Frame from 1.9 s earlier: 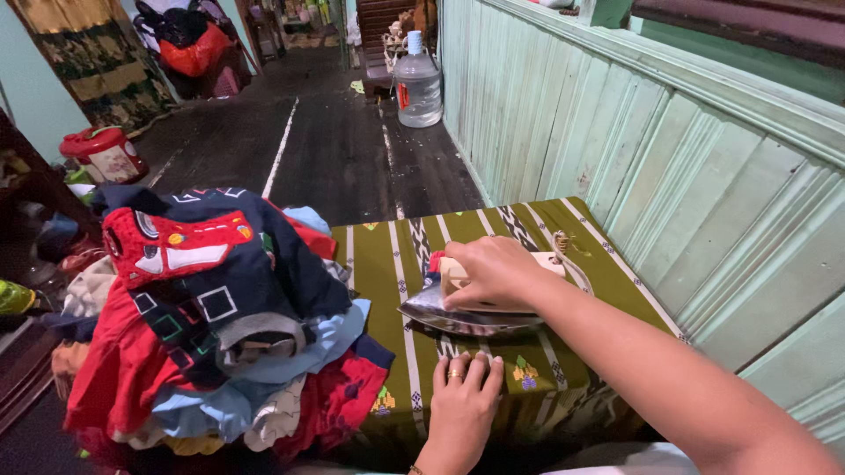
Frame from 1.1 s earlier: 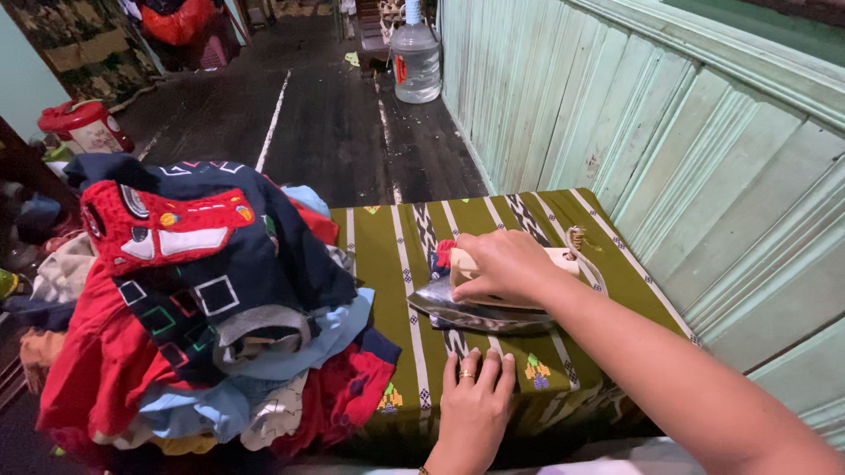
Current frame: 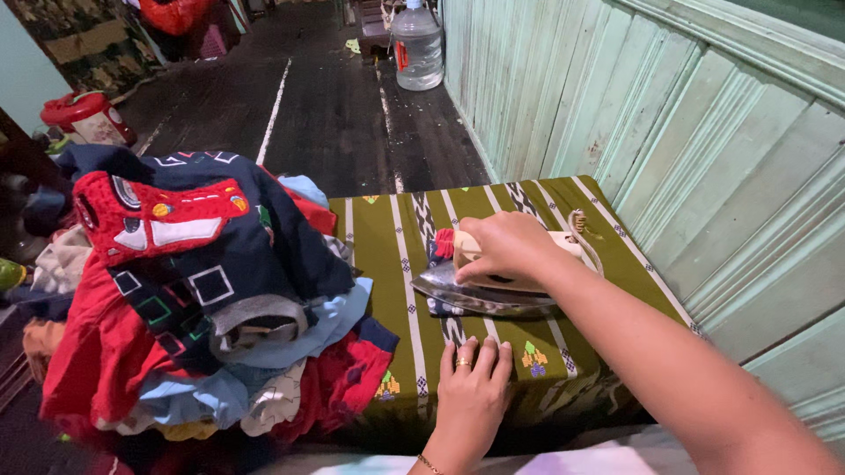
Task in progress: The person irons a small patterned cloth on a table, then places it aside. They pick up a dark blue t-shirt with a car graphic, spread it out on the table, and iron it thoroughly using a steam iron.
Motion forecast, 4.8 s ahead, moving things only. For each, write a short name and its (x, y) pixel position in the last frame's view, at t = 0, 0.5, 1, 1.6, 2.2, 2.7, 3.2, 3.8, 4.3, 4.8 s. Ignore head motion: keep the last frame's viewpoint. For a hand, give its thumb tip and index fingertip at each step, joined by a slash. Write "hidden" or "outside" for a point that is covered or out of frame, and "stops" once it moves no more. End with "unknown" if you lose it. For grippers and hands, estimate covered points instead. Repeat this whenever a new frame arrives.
cream-handled clothes iron: (500, 273) (505, 278) (511, 275) (513, 276) (542, 284) (575, 289) (572, 277) (526, 277) (573, 287) (549, 278)
left hand: (502, 385)/(503, 345) (504, 385)/(504, 346) (504, 387)/(504, 345) (499, 346)/(462, 307) (519, 360)/(464, 306) (501, 398)/(477, 307) (498, 403)/(478, 311) (498, 398)/(475, 310) (499, 396)/(479, 316) (494, 384)/(502, 362)
right hand: (458, 284)/(470, 249) (476, 298)/(460, 256) (466, 285)/(481, 248) (469, 282)/(487, 242) (492, 279)/(512, 241) (520, 278)/(544, 243) (520, 270)/(540, 232) (482, 278)/(499, 240) (520, 279)/(540, 240) (500, 282)/(516, 245)

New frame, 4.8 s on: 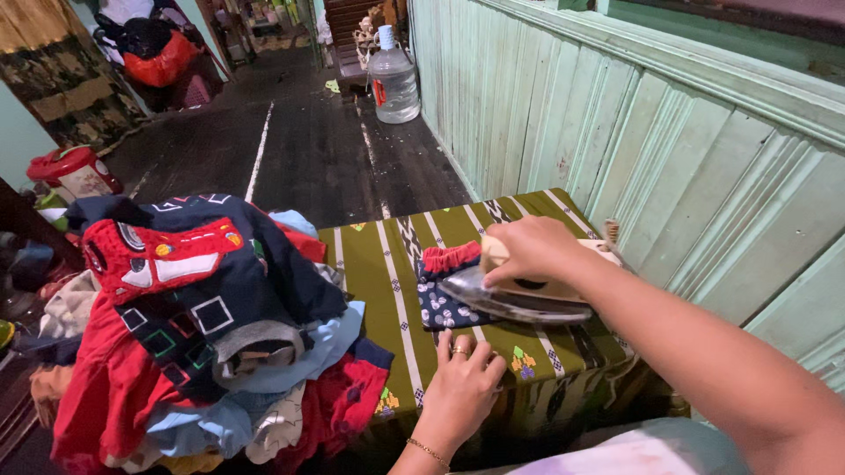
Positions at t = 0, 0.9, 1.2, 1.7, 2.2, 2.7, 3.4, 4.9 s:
cream-handled clothes iron: (531, 282) (492, 298) (488, 293) (490, 296) (482, 288) (485, 299) (485, 290) (570, 295)
left hand: (491, 388)/(496, 366) (491, 383)/(494, 370) (491, 382)/(493, 370) (495, 380)/(497, 371) (492, 379)/(496, 370) (494, 381)/(494, 371) (491, 379)/(495, 368) (506, 408)/(482, 320)
right hand: (487, 289)/(498, 255) (461, 315)/(462, 274) (451, 309)/(456, 273) (457, 315)/(445, 271) (443, 299)/(450, 266) (455, 317)/(457, 276) (449, 305)/(452, 274) (519, 287)/(537, 253)

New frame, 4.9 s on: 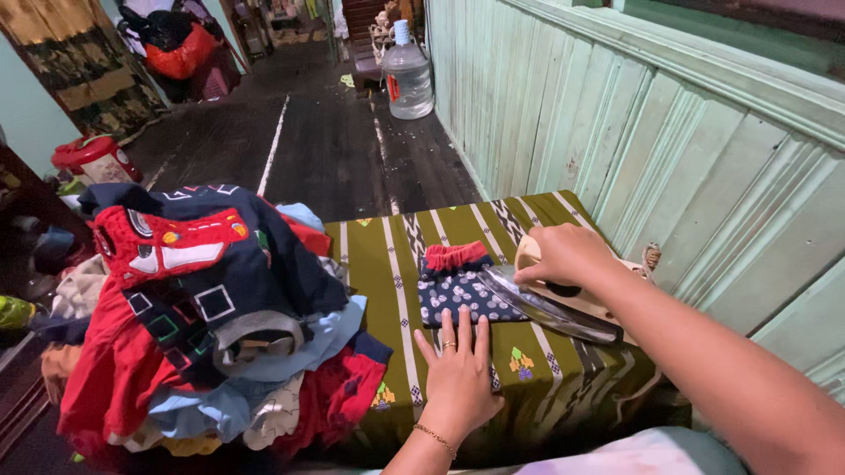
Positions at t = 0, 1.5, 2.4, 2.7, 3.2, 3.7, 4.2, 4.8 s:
cream-handled clothes iron: (568, 294) (585, 275) (662, 255) (663, 263) stops
small navy patterned cloth with red waistband: (462, 288) (462, 288) (462, 288) (462, 288) (462, 288) (465, 284) (466, 280) (485, 226)
left hand: (498, 404)/(478, 316) (500, 404)/(475, 322) (497, 404)/(479, 320) (499, 405)/(481, 321) (513, 403)/(483, 322) (445, 309)/(414, 289) (442, 278)/(429, 286) (461, 225)/(457, 207)
right hand: (517, 284)/(537, 251) (532, 252)/(554, 234) (695, 252)/(705, 261) (697, 271)/(707, 276) (695, 302)/(747, 293) (518, 320)/(509, 285) (521, 298)/(510, 277) (529, 222)/(525, 218)

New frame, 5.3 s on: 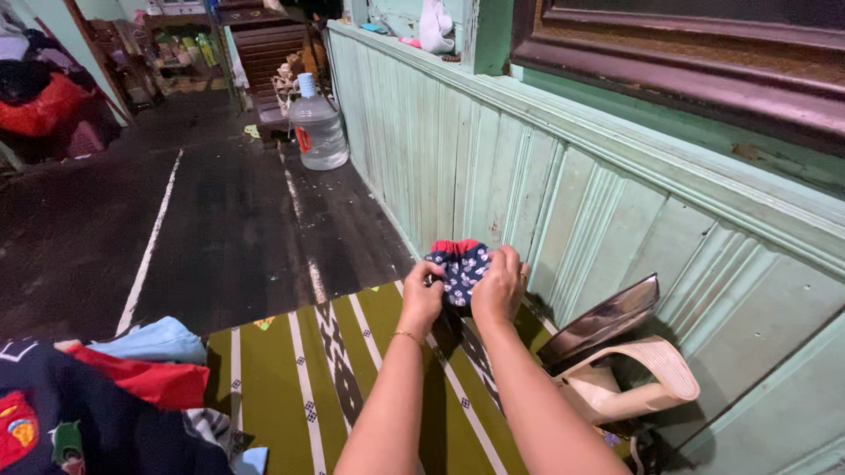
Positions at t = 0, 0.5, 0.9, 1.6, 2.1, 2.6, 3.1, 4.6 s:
small navy patterned cloth with red waistband: (458, 269) (470, 273) (470, 319) stops
dark blue t-shirt with car graphic: (73, 422) (73, 422) (73, 422) (73, 422) (103, 414) (217, 334) (380, 359) (374, 350)
left hand: (440, 286)/(441, 275) (444, 300)/(445, 278) (405, 349)/(401, 324) outside/(92, 465) outside (61, 441)/outside (321, 330)/(344, 283) (252, 376)/(245, 344)
right hand: (494, 269)/(490, 256) (482, 292)/(491, 277) (428, 326)/(436, 304) (194, 418)/(204, 392) (94, 404)/(116, 378) (197, 317)/(198, 306) (386, 385)/(409, 344) (435, 314)/(430, 306)

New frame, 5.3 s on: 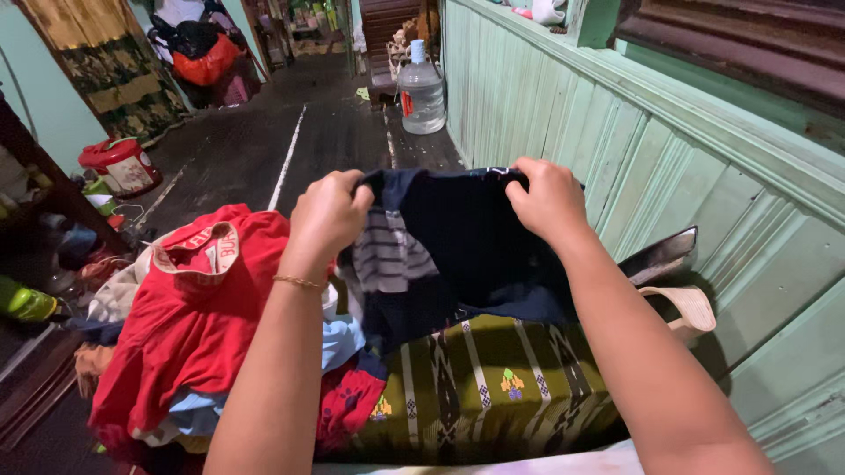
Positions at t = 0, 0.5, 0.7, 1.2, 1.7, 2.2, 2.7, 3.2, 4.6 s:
dark blue t-shirt with car graphic: (452, 244) (415, 167) (419, 174) (439, 302) (463, 350) (465, 346) (464, 349) (470, 349) (473, 336)
left hand: (364, 189)/(360, 188) (349, 110)/(355, 95) (351, 156)/(360, 146) (399, 366)/(406, 357) (424, 446)/(428, 430) (388, 336)/(368, 310) (310, 393)/(318, 374) (374, 338)/(374, 332) (526, 269)/(522, 262)
right hand: (513, 183)/(513, 171) (507, 135)/(495, 118) (508, 179)/(496, 163) (549, 323)/(532, 316) (573, 416)/(551, 386) (484, 347)/(494, 314) (492, 346)/(502, 313) (495, 348)/(507, 315) (578, 346)/(589, 334)

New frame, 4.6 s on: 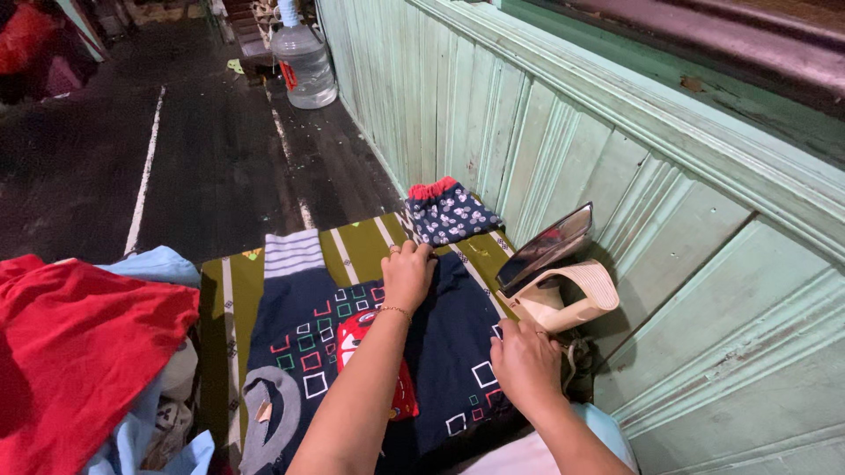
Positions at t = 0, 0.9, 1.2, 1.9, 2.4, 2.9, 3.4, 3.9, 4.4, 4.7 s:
dark blue t-shirt with car graphic: (383, 359) (380, 355) (383, 357) (380, 368) (380, 366) (382, 368) (384, 367) (385, 377) (379, 387) (378, 392)
left hand: (433, 262)/(428, 256) (430, 253)/(431, 246) (430, 253)/(431, 248) (403, 404)/(396, 365) (408, 438)/(404, 406) (413, 431)/(404, 422) (309, 351)/(312, 324) (329, 396)/(289, 341) (312, 436)/(294, 413) (291, 435)/(297, 423)
right hand: (495, 340)/(504, 324) (520, 357)/(502, 335) (521, 372)/(509, 346) (425, 302)/(430, 280) (376, 291)/(376, 274) (374, 286)/(377, 275) (353, 393)/(342, 339) (403, 379)/(404, 325) (450, 432)/(440, 410) (456, 429)/(458, 418)

